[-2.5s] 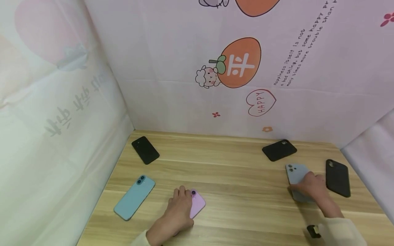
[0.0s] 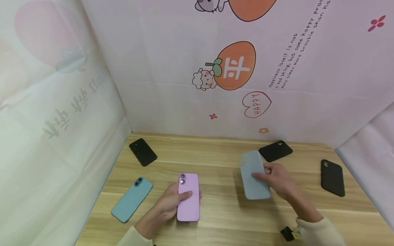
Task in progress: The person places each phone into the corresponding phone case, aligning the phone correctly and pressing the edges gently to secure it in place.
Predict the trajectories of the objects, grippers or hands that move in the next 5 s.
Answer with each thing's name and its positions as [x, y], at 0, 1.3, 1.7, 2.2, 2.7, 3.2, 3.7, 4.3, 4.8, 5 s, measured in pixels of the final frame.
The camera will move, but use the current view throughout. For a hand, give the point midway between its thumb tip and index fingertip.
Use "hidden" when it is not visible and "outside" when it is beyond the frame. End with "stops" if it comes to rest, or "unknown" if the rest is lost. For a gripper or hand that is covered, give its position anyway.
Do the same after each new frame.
pink phone: [188, 197] [195, 197] [193, 199] [197, 198] [197, 197] [197, 197] [198, 199] [200, 201] [199, 201] hidden
pale blue-gray phone case: [255, 176] [212, 183] [202, 186] [197, 188] [197, 189] [196, 189] [197, 192] [199, 196] stops
left hand: [196, 186] [203, 182] [202, 179] [201, 179] [201, 179] [200, 179] [202, 182] [206, 184] stops
right hand: [258, 172] [216, 177] [207, 181] [201, 183] [202, 185] [208, 182] [208, 167] [203, 171] stops

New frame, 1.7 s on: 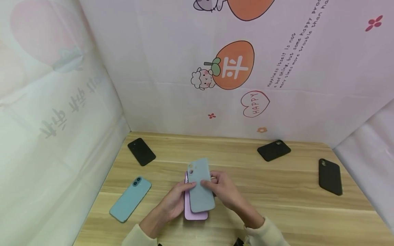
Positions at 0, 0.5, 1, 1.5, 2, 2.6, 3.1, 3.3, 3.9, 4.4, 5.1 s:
pale blue-gray phone case: [201, 185] [196, 188] [195, 189] [195, 189] [196, 192] [198, 195] stops
left hand: [201, 179] [200, 178] [199, 179] [198, 179] [201, 181] [205, 184] [206, 185] stops
right hand: [205, 180] [199, 183] [200, 184] [207, 181] [207, 167] [202, 171] [202, 171] [201, 172] [201, 174] [202, 174] [206, 176]

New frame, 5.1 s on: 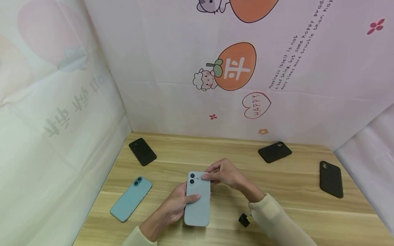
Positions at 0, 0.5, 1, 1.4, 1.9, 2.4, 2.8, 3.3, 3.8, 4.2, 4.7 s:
pale blue-gray phone case: [198, 198] [198, 198] [199, 198] [197, 192] [194, 186] [195, 188] [199, 201] [201, 196] [203, 193] [201, 187] [200, 185]
left hand: [205, 187] [206, 186] [201, 183] [199, 179] [193, 174] [194, 175] [197, 184] [197, 181] [196, 179] [193, 176] [191, 175]
right hand: [207, 177] [208, 177] [209, 175] [208, 173] [205, 184] [205, 189] [210, 201] [211, 191] [214, 188] [218, 182] [220, 180]

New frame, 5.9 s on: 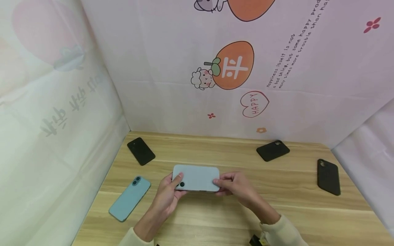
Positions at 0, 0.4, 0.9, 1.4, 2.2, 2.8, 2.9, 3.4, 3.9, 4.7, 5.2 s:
pale blue-gray phone case: [196, 178] [195, 177] [195, 177] [195, 181] [202, 199] [206, 191] [206, 192] [205, 200] stops
left hand: [187, 170] [186, 169] [186, 170] [187, 171] [199, 182] [201, 187] [201, 189] [202, 197] stops
right hand: [218, 185] [216, 188] [217, 189] [216, 188] [210, 194] [215, 192] [216, 195] [216, 203] stops

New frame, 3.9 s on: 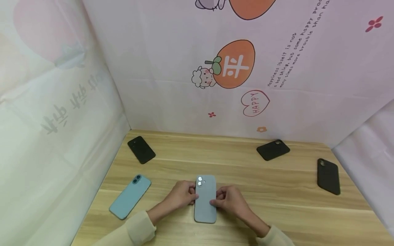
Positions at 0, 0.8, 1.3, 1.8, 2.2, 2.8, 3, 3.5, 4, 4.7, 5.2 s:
black phone case: [329, 176] [329, 176] [329, 176] [329, 176] [329, 176] [329, 176] [329, 176] [329, 176] [328, 180] [324, 181] [320, 181]
left hand: [203, 196] [202, 193] [202, 194] [198, 188] [183, 181] [143, 178] [136, 180] [135, 189] [137, 193] [138, 191] [139, 186]
right hand: [216, 202] [216, 201] [217, 202] [220, 199] [246, 186] [310, 172] [325, 174] [331, 178] [331, 180] [330, 180] [325, 179]

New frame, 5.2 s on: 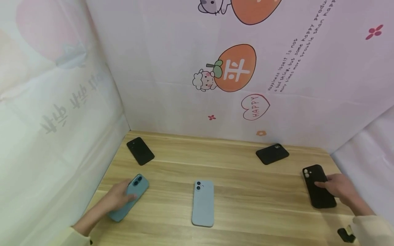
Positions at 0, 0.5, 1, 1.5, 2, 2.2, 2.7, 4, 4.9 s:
teal phone: [129, 197] [134, 187] [154, 185] [172, 186] [188, 187] [191, 186] [194, 186] [197, 191] [201, 198]
black phone case: [319, 187] [304, 179] [281, 172] [256, 169] [235, 169] [230, 170] [213, 175] [196, 183] [202, 191]
left hand: [137, 188] [141, 176] [162, 174] [180, 175] [197, 175] [200, 175] [204, 176] [207, 177] [215, 186]
right hand: [323, 184] [307, 174] [283, 167] [257, 165] [238, 164] [232, 166] [217, 169] [205, 178] [209, 161]

